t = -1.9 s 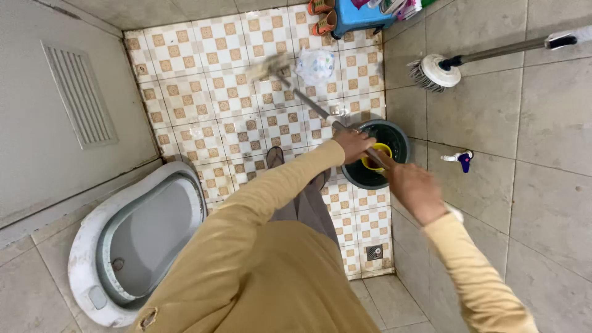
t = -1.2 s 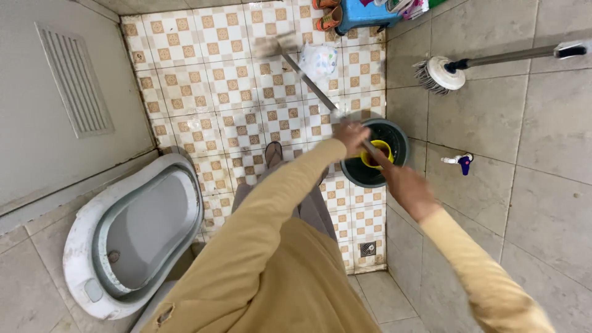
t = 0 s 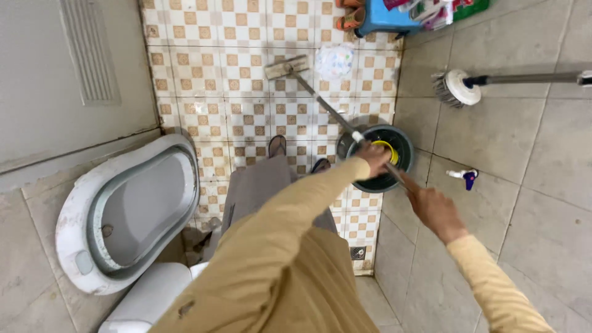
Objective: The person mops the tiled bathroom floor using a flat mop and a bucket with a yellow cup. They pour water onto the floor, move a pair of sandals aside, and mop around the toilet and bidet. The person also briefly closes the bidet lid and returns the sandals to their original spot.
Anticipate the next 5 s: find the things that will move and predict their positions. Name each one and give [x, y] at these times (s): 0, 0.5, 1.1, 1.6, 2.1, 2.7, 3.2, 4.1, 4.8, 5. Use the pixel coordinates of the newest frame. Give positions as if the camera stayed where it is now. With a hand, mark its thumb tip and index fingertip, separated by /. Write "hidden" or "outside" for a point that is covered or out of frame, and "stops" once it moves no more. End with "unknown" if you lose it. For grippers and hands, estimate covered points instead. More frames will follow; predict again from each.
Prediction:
long-handled flat mop with grey pole: [354, 134] [271, 76] [366, 105] [266, 82] [336, 72] [281, 113] [283, 129] [266, 155] [284, 160] [268, 178]
left hand: [388, 172]/[391, 154] [288, 114]/[292, 92] [413, 124]/[410, 109] [303, 95]/[305, 96] [389, 85]/[383, 66] [322, 90]/[316, 98] [316, 133]/[320, 114] [303, 145]/[300, 139] [315, 142]/[315, 134] [307, 152]/[298, 149]
right hand: [406, 195]/[399, 178] [323, 139]/[315, 118] [474, 138]/[486, 150] [347, 109]/[367, 119] [440, 88]/[458, 101] [370, 107]/[390, 111] [365, 132]/[383, 118] [343, 139]/[371, 141] [356, 134]/[364, 125] [334, 155]/[345, 140]

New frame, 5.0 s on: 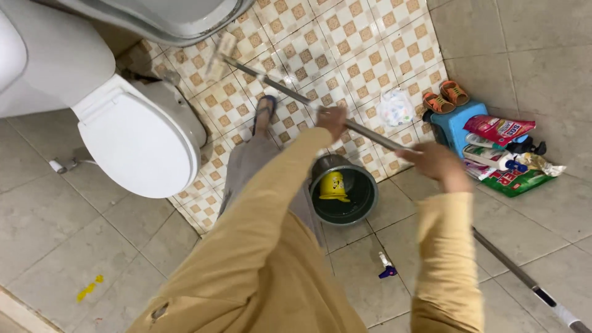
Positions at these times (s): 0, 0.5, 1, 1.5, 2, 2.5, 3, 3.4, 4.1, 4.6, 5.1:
long-handled flat mop with grey pole: [311, 104] [302, 97] [365, 78] [255, 88] [262, 92] [273, 65] [222, 93] [245, 115] [307, 52] [259, 106] [275, 31]
left hand: [350, 128]/[348, 119] [342, 116]/[343, 117] [409, 103]/[416, 87] [306, 93]/[302, 81] [296, 89]/[305, 88] [308, 58]/[308, 49] [275, 86]/[270, 80] [304, 112]/[298, 103] [374, 37]/[359, 28] [305, 91]/[295, 82] [332, 2]/outside
right hand: [400, 151]/[408, 154] [391, 135]/[404, 141] [485, 122]/[507, 135] [344, 90]/[374, 106] [376, 74]/[400, 73] [376, 52]/[404, 52] [282, 81]/[314, 73] [299, 134]/[295, 122] [400, 15]/[389, 15] [322, 87]/[318, 82] outside

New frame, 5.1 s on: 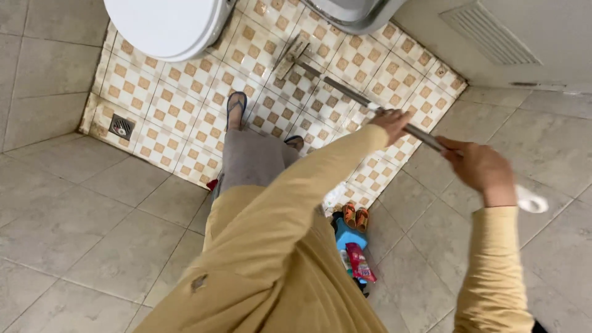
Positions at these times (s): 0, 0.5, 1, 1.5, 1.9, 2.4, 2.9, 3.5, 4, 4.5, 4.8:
long-handled flat mop with grey pole: [370, 105] [310, 82] [421, 132] [340, 76] [399, 127] [360, 123] [417, 128] [330, 102] [316, 131] [289, 164] [297, 172]
left hand: [405, 134]/[410, 117] [331, 111]/[336, 106] [438, 163]/[452, 154] [361, 106]/[363, 102] [420, 151]/[425, 155] [377, 149]/[392, 148] [444, 157]/[451, 152] [349, 130]/[346, 126] [306, 135]/[316, 126] [283, 166]/[287, 159] [293, 176]/[296, 168]
right hand: [442, 149]/[436, 135] [361, 136]/[358, 120] [481, 192]/[480, 180] [389, 132]/[381, 121] [470, 173]/[464, 169] [418, 169]/[417, 159] [487, 175]/[490, 173] [370, 157]/[368, 150] [353, 238]/[376, 249] [243, 183]/[243, 182] [262, 175]/[259, 172]

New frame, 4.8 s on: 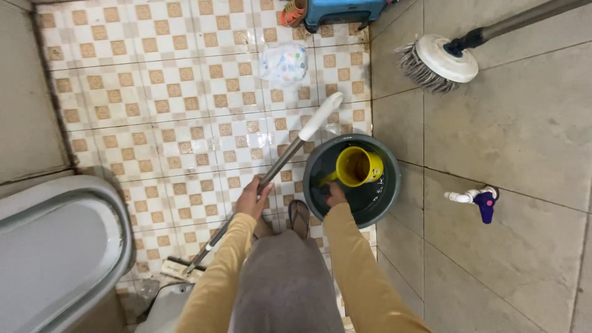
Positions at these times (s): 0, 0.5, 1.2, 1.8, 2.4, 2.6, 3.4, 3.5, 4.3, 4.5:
long-handled flat mop with grey pole: [267, 179] [273, 168] [226, 156] outside outside outside outside outside outside outside
yellow plastic cup with handle: [358, 166] [366, 158] [350, 181] outside outside outside outside outside outside outside
left hand: [273, 185]/[265, 181] [277, 175]/[270, 176] [226, 167]/[221, 161] outside outside outside outside outside outside outside
right hand: [325, 176]/[326, 178] [338, 165]/[341, 171] [343, 197]/[351, 213] [272, 9]/[279, 21] outside outside outside outside outside outside

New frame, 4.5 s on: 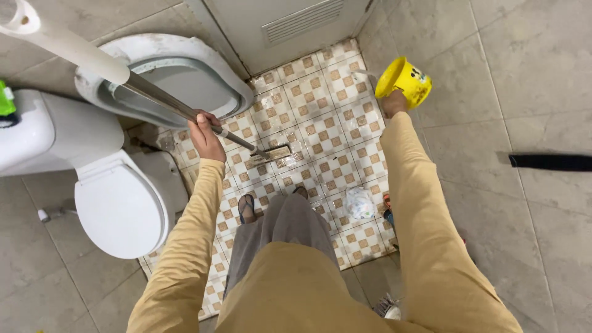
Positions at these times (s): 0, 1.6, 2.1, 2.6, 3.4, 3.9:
long-handled flat mop with grey pole: [190, 114] [271, 168] [339, 215] [345, 258] [354, 164] [360, 191]
yellow plastic cup with handle: [404, 82] outside [305, 287] stops
left hand: [198, 115]/[212, 119] [272, 164]/[279, 169] [344, 222]/[342, 221] [350, 268]/[360, 260] [287, 205]/[293, 190] [274, 197]/[278, 181]
right hand: [384, 97]/[384, 101] [319, 324]/[337, 319] [313, 313]/[324, 313] [368, 315]/[391, 327] [360, 223]/[369, 222] [373, 253]/[373, 234]

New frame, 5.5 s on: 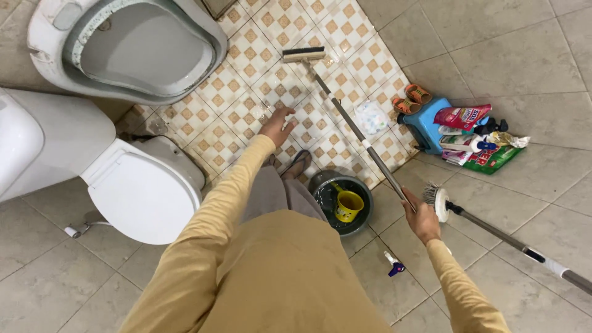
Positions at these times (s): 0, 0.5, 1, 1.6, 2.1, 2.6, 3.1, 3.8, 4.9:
long-handled flat mop with grey pole: [364, 142] [329, 45] [313, 109] [336, 144] [296, 75] [382, 177] [371, 110] [382, 97] [368, 123]
left hand: [294, 122]/[293, 111] [246, 133]/[243, 122] [254, 130]/[252, 121] [270, 140]/[269, 132] [240, 141]/[237, 132] [274, 125]/[272, 117] [279, 121]/[278, 112] [294, 114]/[293, 105] [291, 47]/[295, 40]
right hand: [404, 201]/[401, 189] [349, 94]/[350, 86] [352, 158]/[351, 147] [381, 199]/[380, 188] [322, 109]/[322, 92] [420, 225]/[416, 209] [406, 151]/[402, 142] [399, 146]/[396, 149] [352, 167]/[359, 160]

